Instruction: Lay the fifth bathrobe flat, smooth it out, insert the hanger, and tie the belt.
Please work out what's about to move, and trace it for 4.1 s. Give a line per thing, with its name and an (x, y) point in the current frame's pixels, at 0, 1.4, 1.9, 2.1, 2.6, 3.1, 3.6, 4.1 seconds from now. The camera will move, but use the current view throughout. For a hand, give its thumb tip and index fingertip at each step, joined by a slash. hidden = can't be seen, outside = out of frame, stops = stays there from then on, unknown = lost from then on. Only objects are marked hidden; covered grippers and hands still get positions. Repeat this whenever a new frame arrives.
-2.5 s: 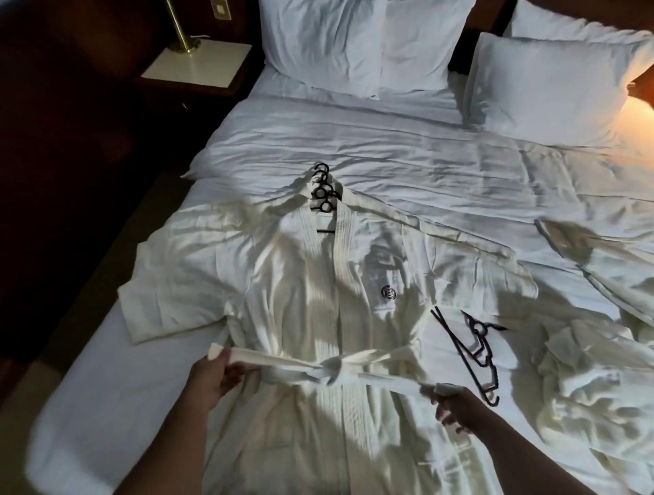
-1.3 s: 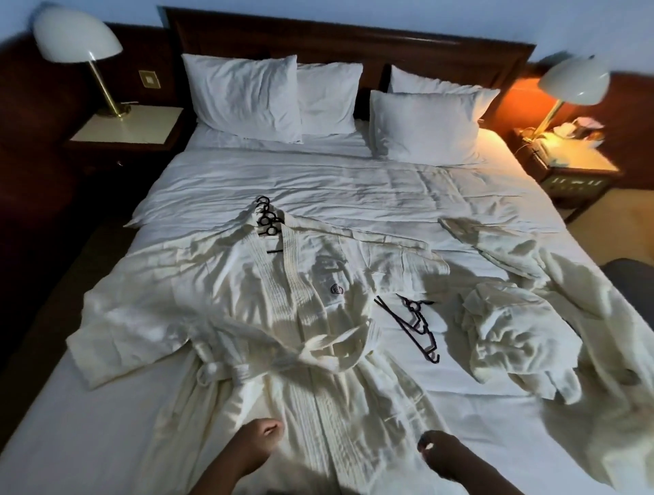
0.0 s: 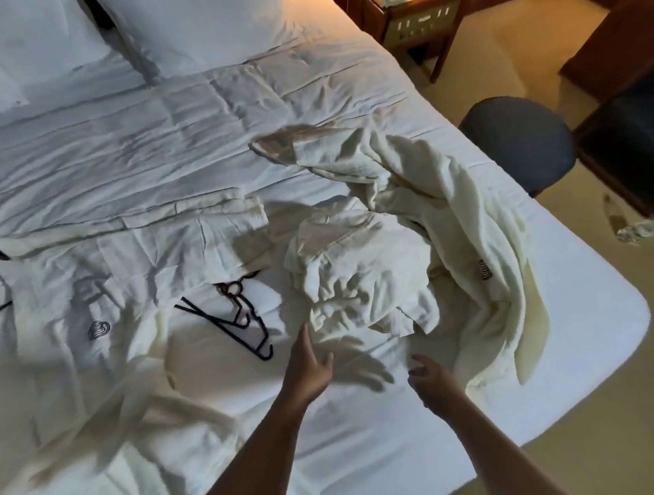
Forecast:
white bathrobe with chest logo: (363, 267) outside outside outside outside outside outside outside

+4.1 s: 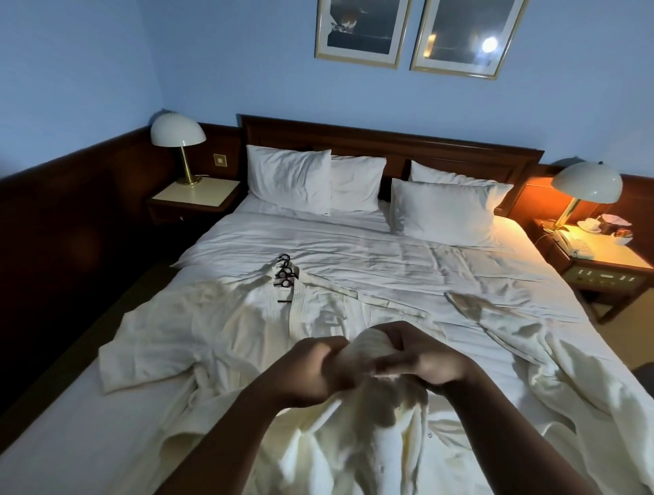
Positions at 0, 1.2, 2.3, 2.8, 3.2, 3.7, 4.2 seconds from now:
white bathrobe with chest logo: (353, 424) (315, 437) (304, 436) (312, 364) (327, 299) (296, 219) (319, 62)
left hand: (351, 382)/(348, 363) (250, 373)/(256, 367) (242, 400)/(259, 373) (250, 272)/(256, 281) (236, 116)/(224, 126) outside unknown
right hand: (374, 373)/(365, 360) (389, 376)/(374, 362) (381, 401)/(370, 391) (410, 256)/(417, 270) (464, 124)/(490, 145) outside/(460, 7) outside

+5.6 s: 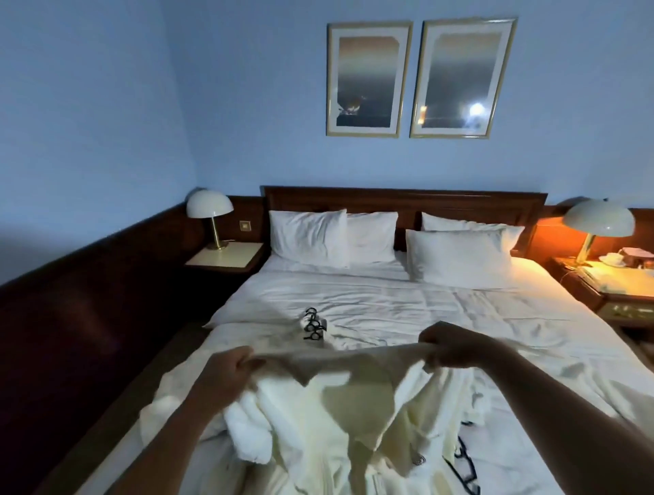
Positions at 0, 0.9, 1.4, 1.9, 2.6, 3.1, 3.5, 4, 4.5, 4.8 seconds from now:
white bathrobe with chest logo: (347, 418) (339, 405) (333, 362) (323, 390) (311, 352) (320, 373) (320, 364) (306, 367) (288, 381) (285, 386)
left hand: (263, 359)/(242, 378) (269, 341)/(254, 361) (247, 288)/(237, 313) (250, 329)/(226, 350) (268, 323)/(261, 332) (280, 353)/(270, 366) (279, 352)/(271, 366) (271, 366)/(273, 367) (225, 376)/(232, 376) (229, 385)/(236, 386)
right hand: (425, 358)/(433, 353) (387, 338)/(403, 358) (388, 269)/(406, 286) (386, 335)/(403, 335) (356, 313)/(357, 315) (358, 345)/(360, 343) (282, 353)/(278, 346) (282, 360)/(285, 357) stops

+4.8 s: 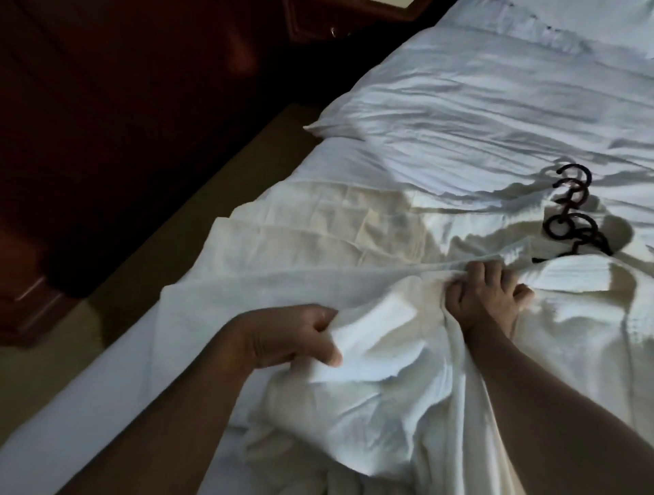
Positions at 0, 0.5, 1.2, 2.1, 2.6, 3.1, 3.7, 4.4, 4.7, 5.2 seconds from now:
white bathrobe with chest logo: (480, 408) (481, 403) (464, 400) (468, 402) (464, 418) (466, 417) (472, 430) outside outside outside
left hand: (332, 377)/(350, 357) (252, 313)/(234, 274) (195, 405)/(171, 400) (159, 303)/(155, 297) (167, 361)/(146, 380) (160, 380)/(133, 371) (328, 360)/(279, 323) outside outside outside
right hand: (461, 287)/(475, 280) (463, 287)/(476, 282) (463, 287)/(475, 282) (471, 277)/(480, 282) (470, 276)/(480, 281) (470, 278)/(481, 281) (467, 275)/(479, 277) outside outside unknown

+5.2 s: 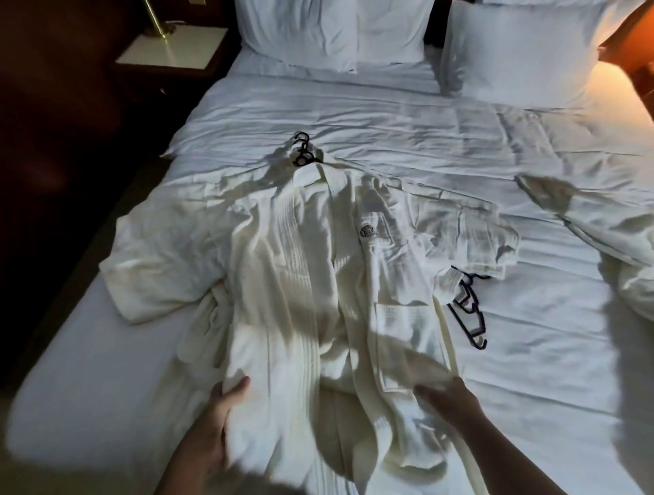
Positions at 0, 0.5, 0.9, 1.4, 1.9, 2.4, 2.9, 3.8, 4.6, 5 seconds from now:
white bathrobe with chest logo: (327, 322) (328, 327) (327, 333) (338, 368) (341, 375) (330, 345) (326, 345) (332, 339) (327, 334) (325, 334)
left hand: (254, 385)/(257, 385) (259, 390)/(269, 414) (251, 408)/(265, 408) (234, 461)/(258, 459) outside outside outside outside (247, 465)/(236, 451) (242, 448)/(239, 433)
right hand: (417, 400)/(427, 402) (431, 438)/(419, 437) (441, 426)/(420, 415) (479, 462)/(439, 425) outside outside/(318, 486) (306, 493)/(313, 476) outside (352, 433)/(356, 444) (358, 414)/(358, 407)

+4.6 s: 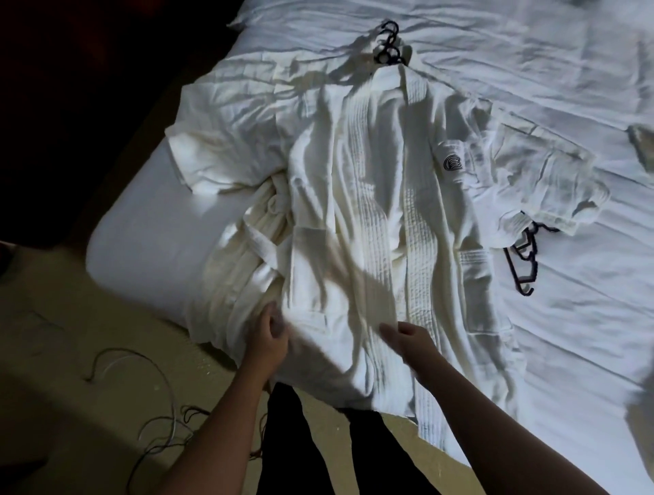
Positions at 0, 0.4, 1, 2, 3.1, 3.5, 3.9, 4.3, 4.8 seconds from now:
white bathrobe with chest logo: (383, 240) (381, 239) (380, 239) (382, 240) (374, 237) (364, 214) (361, 183) (366, 169) (361, 156)
white bathrobe belt: (262, 248) (262, 248) (264, 244) (172, 196) (191, 212) (191, 212) (191, 212) (191, 212) hidden
left hand: (290, 331)/(279, 319) (288, 316)/(285, 305) (279, 268)/(273, 266) (178, 212)/(173, 214) (287, 242)/(280, 253) (300, 222)/(295, 226) (297, 154)/(299, 143) (301, 117)/(295, 106) (297, 102)/(292, 111)
right hand: (389, 328)/(390, 338) (399, 314)/(398, 310) (400, 308)/(397, 310) (394, 310)/(394, 312) (400, 258)/(400, 262) (383, 217)/(380, 220) (368, 161)/(365, 173) (377, 130)/(370, 125) (371, 100)/(363, 96)

